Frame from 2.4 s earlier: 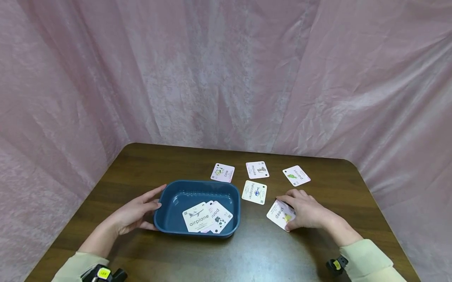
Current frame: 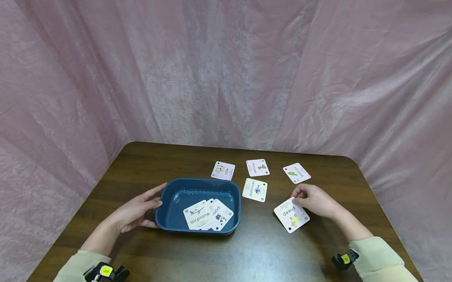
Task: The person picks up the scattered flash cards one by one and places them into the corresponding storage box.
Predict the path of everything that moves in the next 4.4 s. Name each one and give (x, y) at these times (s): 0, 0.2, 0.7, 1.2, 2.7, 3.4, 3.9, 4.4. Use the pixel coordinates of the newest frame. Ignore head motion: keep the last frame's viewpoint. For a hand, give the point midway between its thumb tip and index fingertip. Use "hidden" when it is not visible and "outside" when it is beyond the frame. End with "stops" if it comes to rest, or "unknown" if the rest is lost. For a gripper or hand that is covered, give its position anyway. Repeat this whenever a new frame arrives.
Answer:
sheep flash card: (292, 215) (292, 215) (290, 210) (293, 204) (288, 187) (280, 184) (270, 181) (256, 181)
right hand: (290, 199) (291, 199) (293, 198) (298, 192) (297, 176) (288, 174) (278, 172) (265, 173)

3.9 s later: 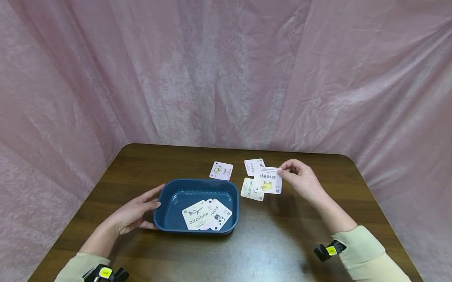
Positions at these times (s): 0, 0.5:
sheep flash card: (268, 180) (254, 180)
right hand: (276, 170) (263, 172)

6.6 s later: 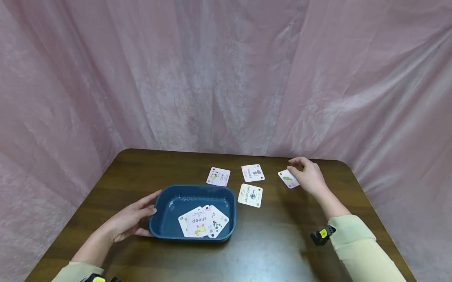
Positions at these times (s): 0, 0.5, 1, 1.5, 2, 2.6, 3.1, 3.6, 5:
parrot flash card: (290, 179) (290, 179) (290, 179) (291, 178) (291, 181) (293, 195) (292, 204) stops
right hand: (286, 164) (298, 172) (295, 178) (290, 188) (288, 194) (287, 211) (284, 220) (295, 204) (295, 200)

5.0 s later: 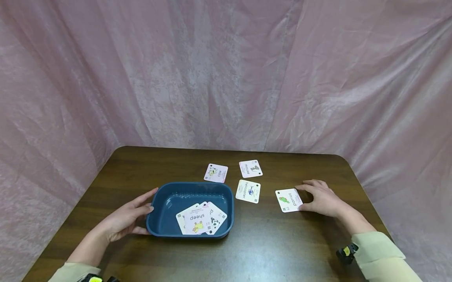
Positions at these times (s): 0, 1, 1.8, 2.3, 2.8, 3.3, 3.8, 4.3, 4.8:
parrot flash card: (290, 200) (290, 200) (293, 200) (294, 200) (294, 199) (294, 195) (292, 190) (290, 188) (288, 184)
right hand: (293, 196) (294, 197) (298, 189) (298, 190) (299, 189) (300, 186) (299, 180) (297, 179) (296, 175)

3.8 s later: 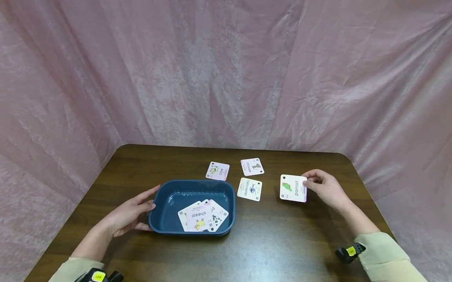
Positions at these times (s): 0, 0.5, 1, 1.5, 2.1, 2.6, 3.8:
parrot flash card: (293, 188) (291, 186) (290, 183) (286, 179) (280, 176) (272, 174) (254, 174)
right hand: (300, 179) (298, 177) (298, 173) (296, 171) (290, 171) (282, 169) (263, 166)

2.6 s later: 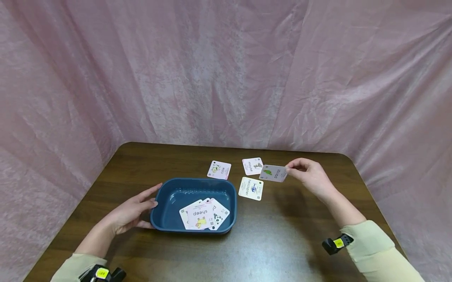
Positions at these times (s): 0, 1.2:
parrot flash card: (274, 173) (256, 174)
right hand: (284, 168) (265, 165)

